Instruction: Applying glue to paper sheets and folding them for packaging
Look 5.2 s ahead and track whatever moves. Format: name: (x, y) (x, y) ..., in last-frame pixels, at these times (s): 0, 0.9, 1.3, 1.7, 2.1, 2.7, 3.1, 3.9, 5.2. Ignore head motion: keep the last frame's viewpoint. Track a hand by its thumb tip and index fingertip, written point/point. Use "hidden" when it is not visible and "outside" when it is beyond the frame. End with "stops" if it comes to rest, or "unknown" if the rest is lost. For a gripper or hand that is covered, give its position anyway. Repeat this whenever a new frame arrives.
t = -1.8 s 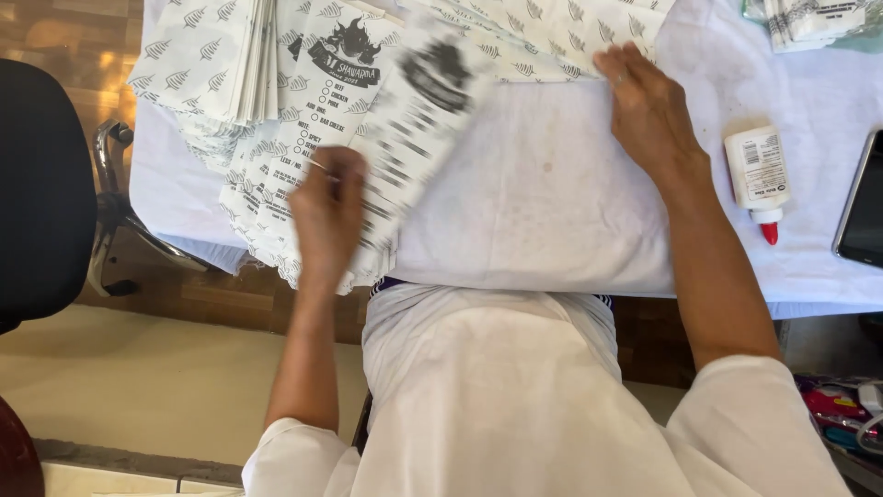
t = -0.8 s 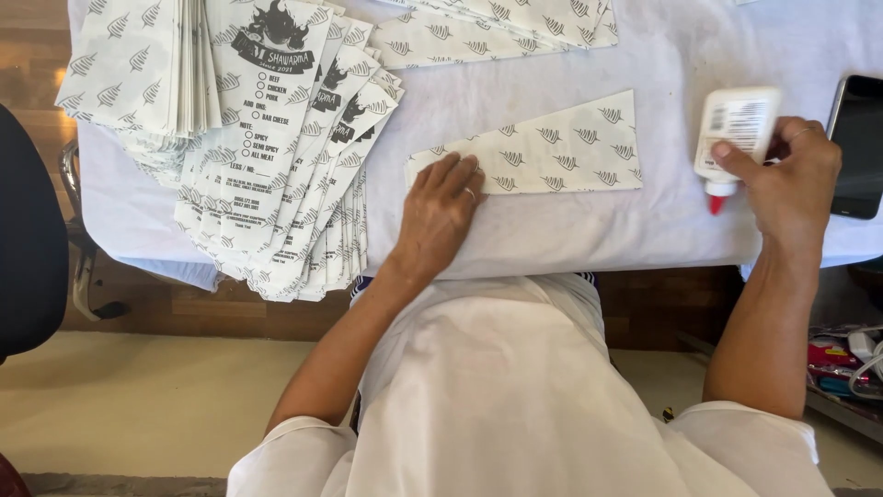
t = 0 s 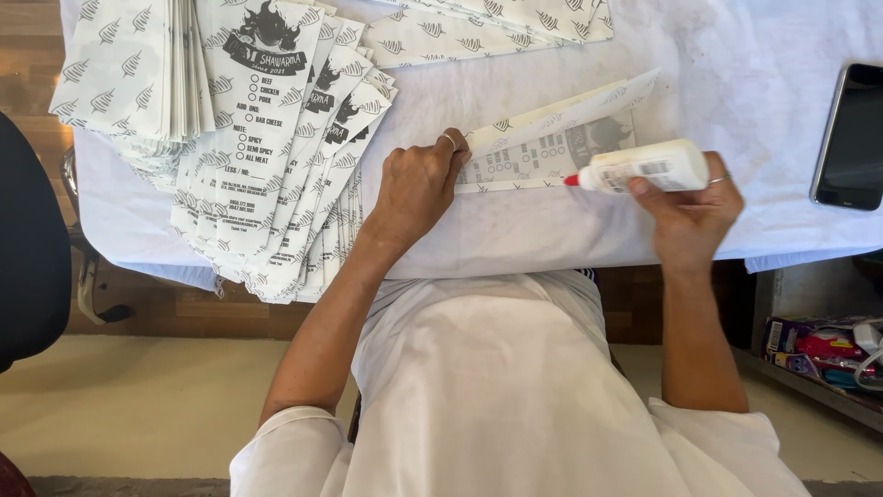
white glue bottle with red tip: (646, 168) (608, 169) (497, 174) (533, 155) (720, 114) (712, 116) stops
printed shawarma paper wrapper: (545, 149) (537, 145) (541, 128) (529, 125) (530, 148) (526, 152) (526, 150) (523, 151) (527, 199)
left hand: (459, 149)/(451, 157) (452, 141)/(451, 142) (453, 139)/(450, 152) (457, 151)/(453, 157) (443, 194)/(441, 187) (421, 197)/(435, 197) (445, 209)/(457, 195) (451, 207)/(454, 195) (525, 248)/(514, 196)
right hand: (632, 178)/(666, 164) (599, 180)/(634, 162) (492, 186)/(517, 170) (533, 162)/(559, 148) (736, 98)/(771, 69) (589, 168)/(589, 178) (572, 194)/(568, 175) (561, 173)/(591, 87) (590, 80)/(635, 24)

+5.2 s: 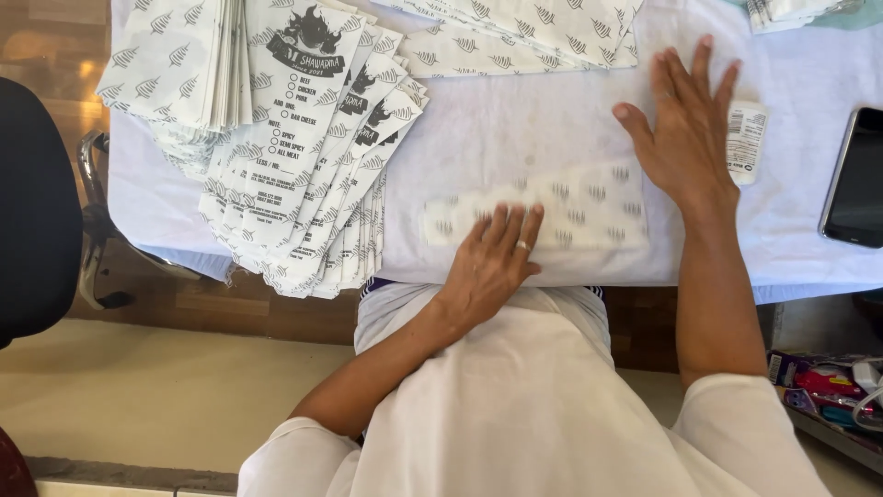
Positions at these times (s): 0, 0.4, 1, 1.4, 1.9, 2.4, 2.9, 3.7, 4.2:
white glue bottle with red tip: (745, 144) (745, 144) (735, 143) (751, 145) (623, 160) (759, 152) (633, 158) (631, 131) (729, 149)
printed shawarma paper wrapper: (545, 214) (400, 133) (309, 119) stops
printed shawarma paper wrapper: hidden (546, 16) (563, 142) (556, 137) (552, 143) (560, 140) (553, 139) (546, 139) (545, 139)
left hand: (540, 261)/(537, 209) (344, 142)/(344, 137) (476, 167)/(464, 160) (497, 173)/(494, 165) (478, 146)/(473, 147) (481, 140)/(469, 149) (476, 135)/(466, 150) (480, 163)/(485, 147) (501, 224)/(500, 172)
right hand: (617, 105)/(662, 55) (590, 63)/(579, 45) (731, 143)/(759, 117) (736, 153)/(760, 139) (602, 172)/(640, 152) (749, 153)/(793, 158) (621, 166)/(666, 159) (633, 133)/(660, 104) (617, 159)/(653, 126)

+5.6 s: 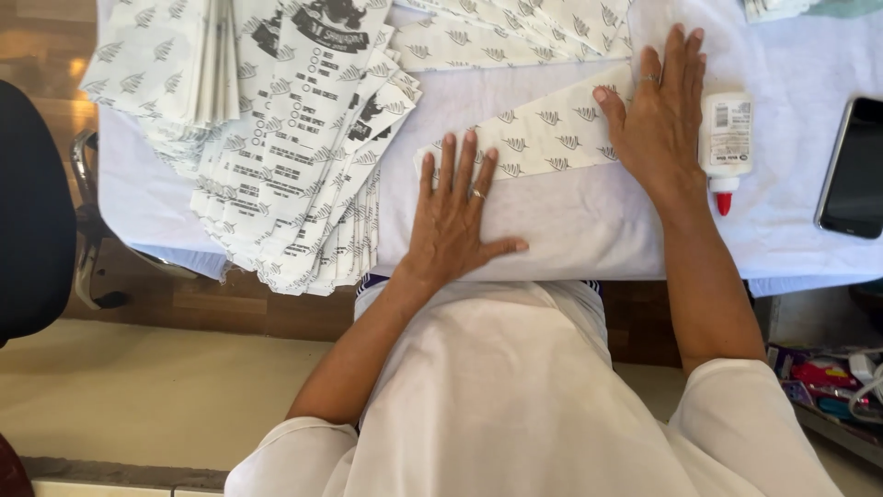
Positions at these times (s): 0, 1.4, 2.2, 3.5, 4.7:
white glue bottle with red tip: (726, 139) (726, 146) (636, 162) (531, 171) (714, 141)
printed shawarma paper wrapper: (545, 134) (287, 120) stops
printed shawarma paper wrapper: hidden (552, 168) (541, 143) (537, 136) (542, 142)
left hand: (532, 244)/(494, 150) (503, 229)/(488, 204) (474, 164)/(477, 163) (467, 142)/(466, 150) (489, 235)/(497, 188)
right hand: (601, 89)/(650, 50) (711, 150)/(739, 126) (621, 174)/(658, 161) (528, 185)/(550, 160) (495, 241)/(514, 162)

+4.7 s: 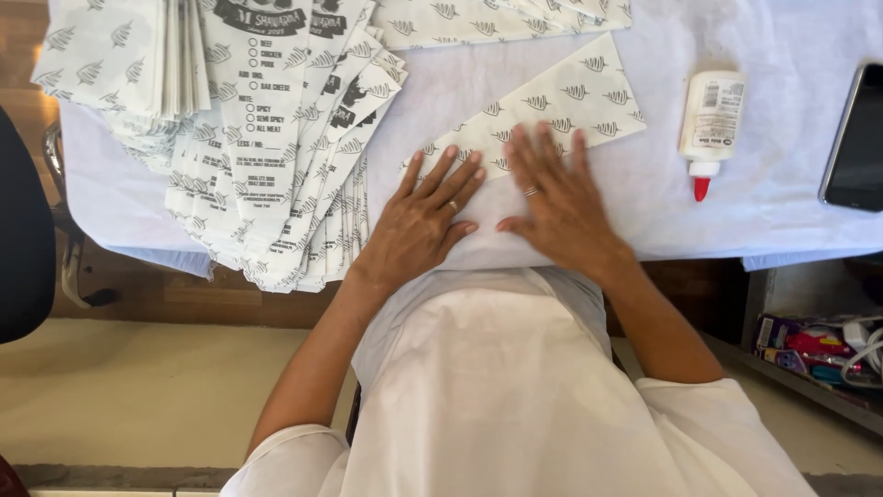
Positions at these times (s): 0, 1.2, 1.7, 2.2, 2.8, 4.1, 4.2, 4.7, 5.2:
white glue bottle with red tip: (711, 121) (711, 121) (711, 121) (747, 120) (622, 136) (513, 156) (493, 162) (711, 106) (731, 124)
printed shawarma paper wrapper: (535, 121) (312, 105) (248, 105) stops
printed shawarma paper wrapper: hidden outside (530, 139) (540, 122) (539, 123) (535, 107) (536, 107) (533, 118) (537, 117)
left hand: (482, 222)/(489, 173) (260, 117)/(273, 111) (356, 142)/(353, 104) (481, 169)/(478, 154) (459, 133)/(457, 135) (457, 122)/(454, 134) (457, 122)/(452, 136) (461, 189)/(481, 162) (471, 200)/(490, 178)
right hand: (488, 228)/(505, 143) (587, 37)/(559, 3) (626, 148)/(630, 119) (733, 125)/(759, 110) (598, 154)/(645, 130) (503, 168)/(538, 149) (484, 174)/(518, 153) (713, 99)/(736, 88) (483, 210)/(503, 135)

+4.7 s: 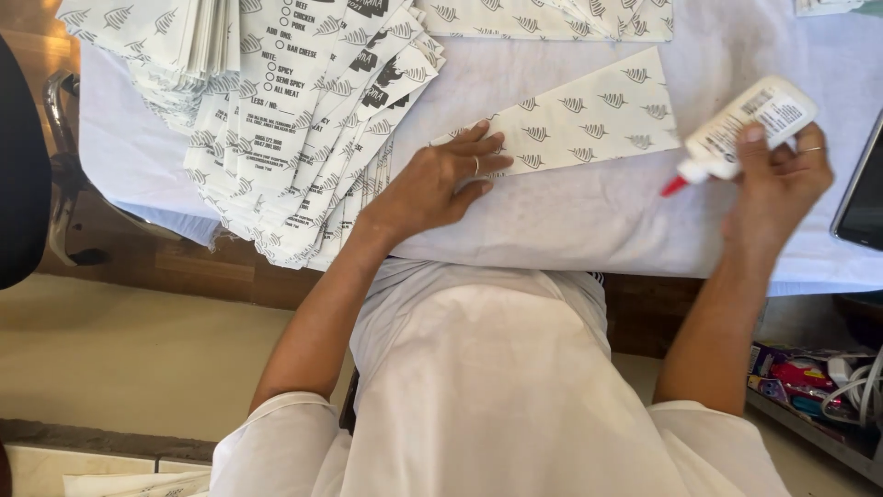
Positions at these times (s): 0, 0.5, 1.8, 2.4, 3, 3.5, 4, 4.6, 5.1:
white glue bottle with red tip: (745, 130) (762, 149) (762, 149) (762, 149) (757, 151) (750, 137) (768, 121) (764, 121) (582, 128)
printed shawarma paper wrapper: (568, 121) (572, 121) (555, 210) (298, 62) (291, 72) stops
printed shawarma paper wrapper: hidden hidden hidden (560, 22) (582, 94) (603, 99) (594, 98) (595, 100) (598, 85)
left hand: (487, 185)/(510, 159) (495, 196)/(517, 177) (493, 244)/(515, 243) (299, 97)/(265, 76) (524, 120)/(532, 85) (536, 111)/(514, 126) (531, 99)/(511, 103) (530, 97)/(511, 101) (527, 88)/(491, 100)
right hand: (745, 123)/(768, 115) (505, 208)/(535, 135) (631, 34)/outside (651, 85)/(616, 61) (752, 151)/(826, 119) (721, 147)/(781, 136) (739, 124)/(800, 123) (750, 120)/(794, 125) (568, 139)/(607, 125)

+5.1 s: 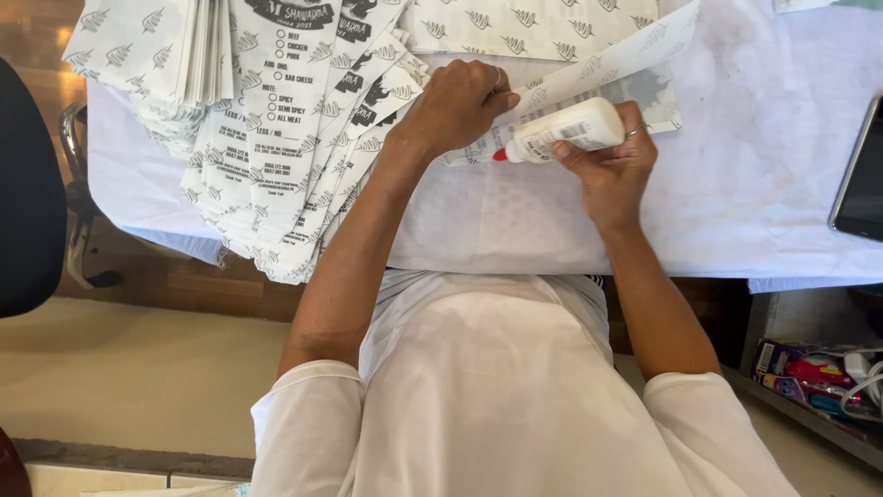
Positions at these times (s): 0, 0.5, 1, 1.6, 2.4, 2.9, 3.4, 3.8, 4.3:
white glue bottle with red tip: (563, 133) (684, 106) (765, 121) stops
printed shawarma paper wrapper: (579, 90) (585, 101) (573, 104) (573, 110) (572, 115) (549, 138) stops
left hand: (511, 96)/(476, 110) (510, 132)/(512, 119) (504, 175)/(527, 150) (458, 194)/(463, 165) (528, 156)/(532, 152) (536, 174)/(537, 174) (536, 176)/(536, 175) (534, 179)/(539, 174) (532, 183)/(561, 173)
right hand: (552, 143)/(589, 128) (683, 106)/(728, 84) (639, 141)/(681, 84) (634, 161)/(682, 113) (652, 145)/(652, 142) (633, 174)/(629, 174) (630, 173)/(629, 178) (635, 175)/(627, 177) (635, 197)/(633, 178)

